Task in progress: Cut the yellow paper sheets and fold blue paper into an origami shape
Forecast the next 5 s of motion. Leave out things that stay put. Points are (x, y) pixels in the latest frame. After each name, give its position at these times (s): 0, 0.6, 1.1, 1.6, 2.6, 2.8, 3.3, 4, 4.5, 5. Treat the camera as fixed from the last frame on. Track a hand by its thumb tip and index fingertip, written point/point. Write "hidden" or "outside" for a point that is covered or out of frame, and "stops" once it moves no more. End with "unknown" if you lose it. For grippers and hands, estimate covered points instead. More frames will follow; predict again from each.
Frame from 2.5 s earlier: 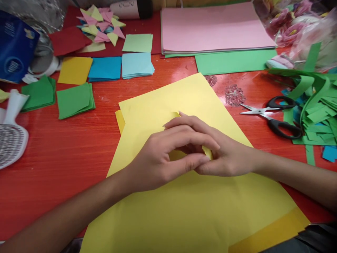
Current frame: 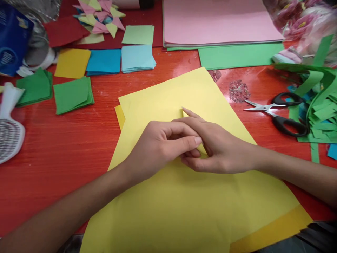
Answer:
light yellow paper sheet: (161, 195) (161, 195) (161, 184) (179, 172) (200, 163) (198, 163) (210, 161) (214, 163) (215, 162) (214, 158)
left hand: (201, 140)/(206, 151) (199, 140)/(207, 151) (177, 110)/(180, 102) (147, 83)/(143, 92) (141, 92)/(127, 101) (141, 82)/(124, 97) (163, 99)/(166, 72) (179, 121)/(179, 100) (183, 122)/(175, 121) (175, 121)/(181, 119)
right hand: (185, 159)/(174, 143) (186, 159)/(178, 145) (204, 120)/(190, 80) (205, 92)/(198, 100) (219, 82)/(221, 91) (222, 74)/(218, 92) (224, 79)/(222, 74) (221, 81)/(219, 79) stops

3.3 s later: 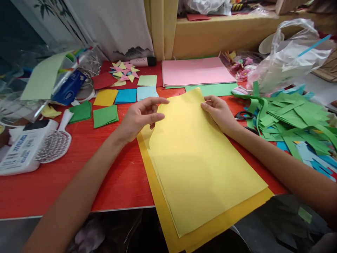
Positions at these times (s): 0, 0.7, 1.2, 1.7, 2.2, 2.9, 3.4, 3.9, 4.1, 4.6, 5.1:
light yellow paper sheet: (197, 155) (200, 155) (201, 156) (202, 154) (201, 154) (194, 149) (194, 151) (204, 151) (204, 149) (204, 140) (202, 137)
left hand: (165, 115)/(166, 103) (174, 126)/(174, 116) (177, 128)/(172, 129) (173, 129)/(176, 128) (171, 129)/(178, 128) (145, 133)/(158, 126) (156, 166)/(164, 165) (180, 160)/(171, 161) (188, 160)/(177, 164) (185, 138)/(179, 142) (185, 132)/(182, 133)
right hand: (201, 105)/(199, 102) (199, 106)/(198, 104) (199, 106)/(198, 105) (199, 106)/(198, 104) (200, 107)/(197, 105) (201, 106)/(199, 106) (199, 109)/(193, 101) (273, 204)/(245, 177) (265, 213)/(247, 182) (258, 190)/(280, 171) (252, 190)/(269, 167)

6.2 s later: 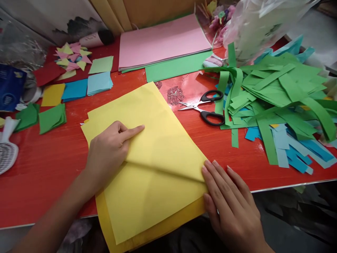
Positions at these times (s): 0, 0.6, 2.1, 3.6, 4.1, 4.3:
light yellow paper sheet: (147, 134) (146, 134) (146, 133) (139, 134) (141, 143) (137, 147)
left hand: (125, 134)/(141, 127) (177, 172)/(185, 151) (184, 159)/(192, 135) (116, 135)/(117, 116) (105, 154)/(115, 136) (131, 177)/(139, 163)
right hand: (205, 188)/(202, 170) (206, 188)/(202, 170) (212, 195)/(202, 178) (192, 197)/(181, 171) (232, 204)/(217, 185) (236, 210)/(217, 193)

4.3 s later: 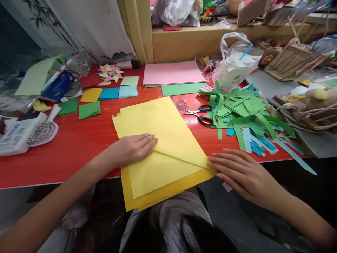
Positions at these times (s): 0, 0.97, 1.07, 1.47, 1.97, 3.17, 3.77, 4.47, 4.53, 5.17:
light yellow paper sheet: (160, 129) (141, 137) (139, 133) (137, 117) (145, 109) (138, 66) (147, 69) (143, 81) (143, 79) (160, 110)
black-handled scissors: (197, 113) (196, 110) (195, 110) (193, 90) (182, 100) (176, 118) (173, 119) (187, 110) stops
left hand: (152, 149)/(157, 142) (127, 128)/(126, 125) (124, 123)/(121, 127) (116, 102)/(113, 110) (124, 96)/(123, 98) (103, 82)/(102, 100) (113, 90)/(112, 106) (112, 92)/(116, 99) (116, 94)/(119, 99) (141, 108)/(140, 100)
right hand: (220, 171)/(208, 159) (200, 113)/(200, 109) (200, 112)/(201, 110) (194, 98)/(196, 93) (172, 111)/(176, 109) (167, 120)/(178, 132) (163, 119)/(175, 132) (188, 112)/(192, 102) (186, 108)/(190, 99) (181, 116)/(176, 117)

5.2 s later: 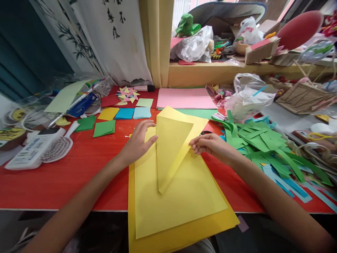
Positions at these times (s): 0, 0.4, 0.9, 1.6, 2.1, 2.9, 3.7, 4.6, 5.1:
light yellow paper sheet: (175, 137) (177, 157) (175, 156) (174, 156) (172, 155) (171, 155) (169, 153) (164, 151) (165, 152)
left hand: (156, 135)/(156, 126) (164, 150)/(163, 143) (159, 144)/(153, 151) (163, 145)/(154, 152) (162, 146)/(154, 152) (161, 146)/(155, 152) (146, 140)/(148, 134) stops
right hand: (195, 145)/(190, 145) (202, 148)/(204, 155) (186, 153)/(197, 158) (189, 153)/(200, 159) (191, 152)/(200, 156) (195, 154)/(199, 159) (197, 154)/(198, 160) (154, 171)/(145, 163) (184, 191)/(172, 181)

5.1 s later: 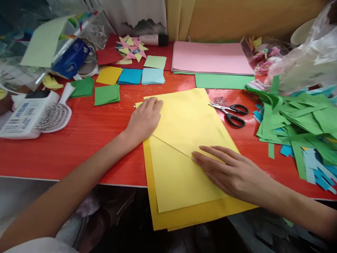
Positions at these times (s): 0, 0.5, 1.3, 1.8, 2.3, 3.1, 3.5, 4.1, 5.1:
light yellow paper sheet: (184, 126) (190, 129) (194, 130) (190, 130) (189, 133) (181, 129) (181, 127) (185, 125) (183, 120)
left hand: (156, 112)/(161, 105) (157, 113)/(162, 105) (182, 154)/(183, 141) (163, 146)/(174, 146) (171, 143)/(170, 134) (176, 119)/(173, 120) (173, 116)/(171, 116) (168, 116)/(167, 118) (165, 115)/(160, 115)
right hand: (207, 171)/(194, 160) (251, 199)/(234, 182) (296, 194)/(270, 176) (243, 119)/(236, 110) (227, 163)/(217, 152) (234, 188)/(218, 177) (232, 200)/(247, 174) (248, 167)/(244, 158) (235, 158)/(242, 165)

